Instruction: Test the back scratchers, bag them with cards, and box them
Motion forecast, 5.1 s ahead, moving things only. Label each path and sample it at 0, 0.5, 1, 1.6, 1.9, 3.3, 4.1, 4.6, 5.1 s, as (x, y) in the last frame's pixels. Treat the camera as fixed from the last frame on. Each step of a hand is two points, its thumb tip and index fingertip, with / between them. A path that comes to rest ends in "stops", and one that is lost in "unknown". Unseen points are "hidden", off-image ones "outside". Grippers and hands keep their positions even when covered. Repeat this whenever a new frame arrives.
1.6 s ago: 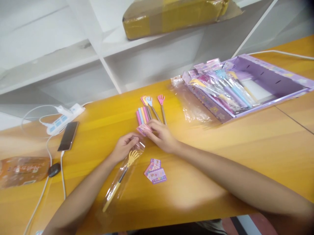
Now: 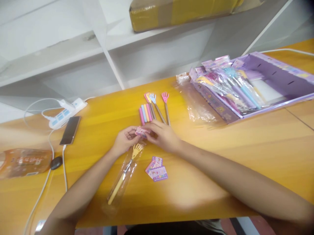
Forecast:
yellow back scratcher in clear bag: (126, 172) (126, 173) (126, 172) (126, 173) (127, 172) (128, 169) (126, 168) (133, 173) (133, 155)
left hand: (143, 136)/(142, 130) (142, 135)/(142, 130) (143, 136)/(142, 130) (142, 135)/(141, 130) (142, 135)/(141, 129) (142, 135)/(142, 133) (142, 133)/(140, 133) (143, 134)/(143, 136) (134, 130)/(133, 124)
right hand: (145, 133)/(142, 129) (144, 136)/(142, 133) (144, 140)/(137, 134) (147, 137)/(142, 136) (148, 136)/(145, 136) (147, 137)/(146, 137) (147, 141)/(142, 142) (145, 139)/(139, 129) (141, 136)/(140, 133)

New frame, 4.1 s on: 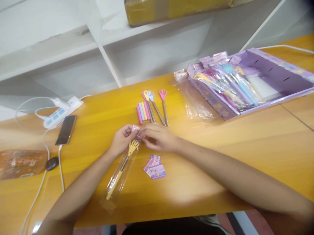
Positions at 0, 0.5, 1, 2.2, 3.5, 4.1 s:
yellow back scratcher in clear bag: (123, 167) (130, 172) (131, 154) hidden (221, 84) (221, 84)
left hand: (139, 131)/(138, 132) (141, 133)/(141, 134) (132, 129)/(131, 122) (125, 126)/(131, 119) (124, 132)/(129, 127) (134, 133)/(139, 125)
right hand: (144, 139)/(140, 141) (143, 138)/(137, 128) (139, 135)/(138, 131) unknown

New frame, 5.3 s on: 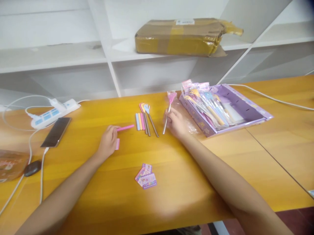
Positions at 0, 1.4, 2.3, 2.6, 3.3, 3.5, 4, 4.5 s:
pink telescopic back scratcher: (168, 113) (158, 120) (157, 123) (157, 123) (158, 124) (157, 125) (154, 128) (155, 129)
pink handle sleeve: (125, 128) (128, 129) (128, 130) (126, 130) (126, 130) (126, 132) (129, 138) (129, 138)
left hand: (117, 129)/(121, 130) (122, 128)/(124, 130) (122, 130)/(125, 130) (123, 132)/(123, 131) (123, 133)/(120, 131) (124, 134)/(122, 132) (129, 139)/(127, 137) (128, 140)/(125, 138)
right hand: (164, 112)/(167, 116) (158, 117)/(154, 122) (156, 119)/(150, 124) (157, 120)/(149, 123) (157, 121)/(149, 124) (156, 122)/(148, 126) (157, 120)/(147, 126) (162, 117)/(153, 128)

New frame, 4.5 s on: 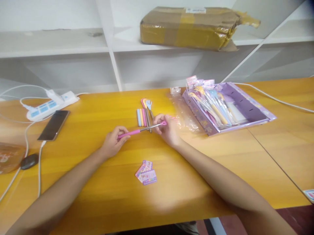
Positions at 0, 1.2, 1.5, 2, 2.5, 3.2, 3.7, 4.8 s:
pink telescopic back scratcher: (158, 125) (152, 133) (152, 134) (141, 116) (143, 108) (138, 108) (135, 108) (158, 99)
pink handle sleeve: (129, 134) (132, 138) (134, 139) (117, 119) (126, 109) (117, 111) (105, 111) hidden
left hand: (129, 135)/(126, 133) (132, 141)/(126, 140) (133, 141)/(128, 139) (126, 106)/(126, 121) (112, 102)/(121, 110) (121, 100)/(128, 108) (104, 98)/(114, 108) unknown
right hand: (166, 113)/(156, 124) (157, 121)/(150, 136) (159, 121)/(149, 136) (151, 102)/(143, 114) (153, 94)/(149, 106) (151, 95)/(142, 107) (151, 95)/(146, 106) (239, 87)/(240, 91)

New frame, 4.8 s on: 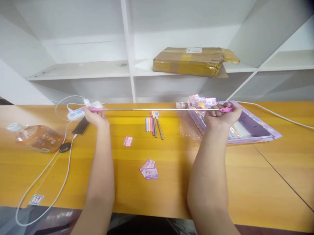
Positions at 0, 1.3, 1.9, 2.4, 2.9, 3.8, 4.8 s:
pink telescopic back scratcher: (164, 110) (156, 104) (153, 106) (150, 105) (170, 106) (173, 108) (152, 113)
pink handle sleeve: hidden (136, 107) (137, 108) (132, 107) (99, 101) hidden (139, 112)
right hand: (229, 104)/(229, 107) (171, 92)/(165, 103) (163, 94)/(162, 104) (162, 92)/(161, 103) (249, 102)/(246, 112) (250, 107)/(246, 116) (169, 108)/(161, 114)

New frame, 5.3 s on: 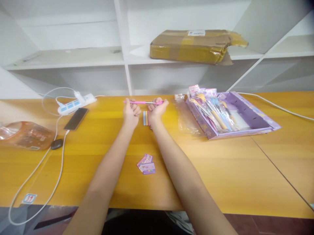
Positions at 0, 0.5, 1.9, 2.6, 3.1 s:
pink telescopic back scratcher: (150, 103) (152, 102) (159, 103) (161, 109) (166, 101)
pink handle sleeve: (136, 102) (139, 102) (90, 96) (95, 104) (131, 99)
left hand: (124, 94)/(133, 102) (128, 94)/(135, 102) (72, 87)/(87, 97) (81, 97)/(83, 103) (123, 97)/(126, 101)
right hand: (164, 98)/(158, 104) (166, 96)/(161, 103) (230, 105)/(224, 111) (229, 108)/(224, 113) (204, 93)/(196, 102)

